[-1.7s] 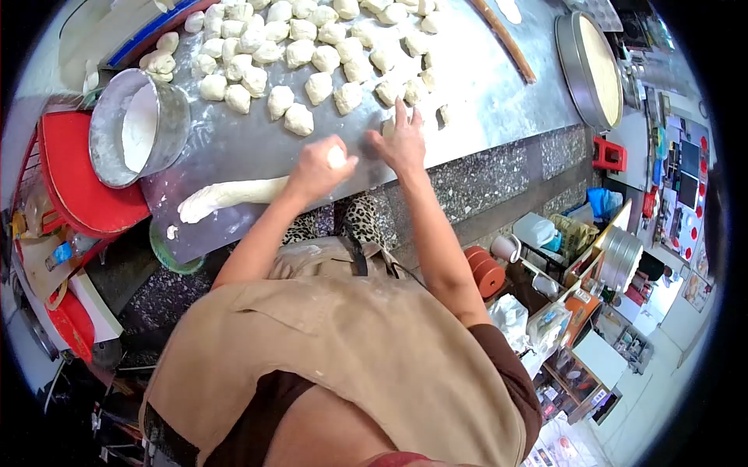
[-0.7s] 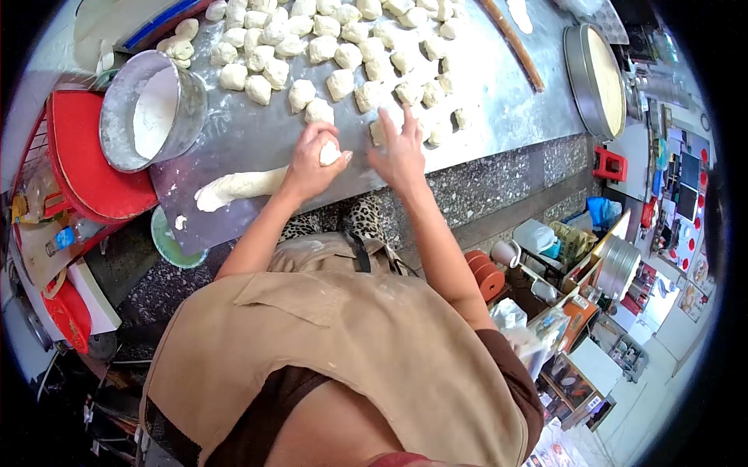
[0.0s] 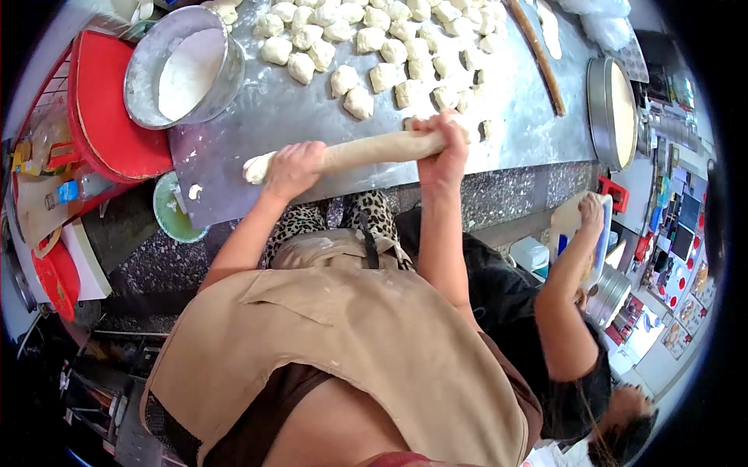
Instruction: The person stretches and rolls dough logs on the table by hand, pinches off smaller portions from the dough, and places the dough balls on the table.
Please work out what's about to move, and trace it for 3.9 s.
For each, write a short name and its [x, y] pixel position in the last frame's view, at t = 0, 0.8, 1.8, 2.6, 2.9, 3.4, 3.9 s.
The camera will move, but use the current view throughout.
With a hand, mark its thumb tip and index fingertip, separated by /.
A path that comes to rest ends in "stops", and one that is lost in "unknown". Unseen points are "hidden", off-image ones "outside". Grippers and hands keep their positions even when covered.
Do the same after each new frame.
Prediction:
long dough log: [356, 153] [264, 167] [242, 167] [241, 169] [229, 171] [232, 169] [243, 162]
small dough piece: hidden hidden hidden [344, 136] [358, 128] stops
left hand: [322, 166]/[322, 150] [331, 181]/[331, 138] [327, 158]/[317, 149] [311, 175]/[307, 164] [303, 162]/[296, 149] [293, 166]/[295, 149] [273, 158]/[271, 151]
right hand: [441, 117]/[439, 119] [328, 152]/[337, 143] [371, 136]/[404, 114] [328, 136]/[343, 131] [316, 159]/[340, 129] [272, 150]/[282, 150] [293, 118]/[310, 90]

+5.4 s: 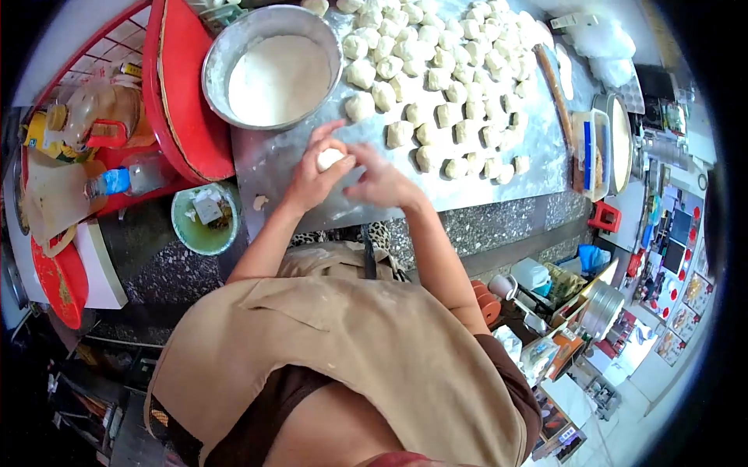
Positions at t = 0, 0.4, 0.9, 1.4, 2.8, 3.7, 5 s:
long dough log: [327, 161] [347, 167] [345, 210] [358, 181] [376, 194] [364, 189] hidden
left hand: [349, 164]/[344, 155] [353, 183]/[349, 159] [360, 217]/[351, 209] [367, 206]/[360, 157] [379, 212]/[374, 190] [346, 152]/[380, 162] [265, 132]/[247, 129]
right hand: [346, 171]/[350, 130] [355, 178]/[358, 153] [348, 150]/[360, 132] [351, 191]/[354, 173] [365, 197]/[378, 184] [382, 196]/[396, 166] [254, 103]/[254, 98]

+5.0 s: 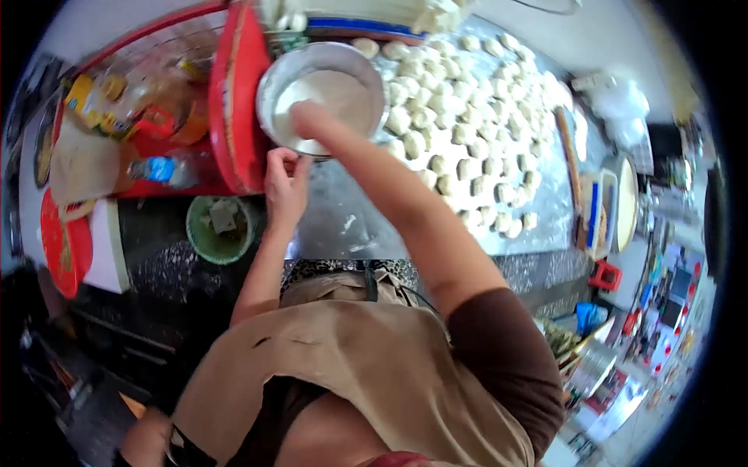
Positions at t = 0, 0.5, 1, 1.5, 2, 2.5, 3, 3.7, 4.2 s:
small dough piece: [381, 175] [381, 175] [381, 175] [381, 175] [381, 175] [381, 175] [381, 175] [391, 164] [392, 161]
left hand: [308, 160]/[292, 153] [313, 151]/[308, 149] [392, 193]/[393, 185] [491, 222]/[497, 217] [440, 221]/[445, 217] [412, 194]/[421, 179] [414, 205]/[424, 181] [437, 187]/[442, 167] [435, 194]/[438, 177]
right hand: [295, 129]/[296, 124] [414, 131]/[418, 125] [488, 170]/[488, 166] [545, 200]/[543, 196] [490, 211]/[483, 203] [427, 187]/[430, 162] [448, 185]/[464, 168] [482, 181]/[497, 166] [471, 174]/[487, 158]

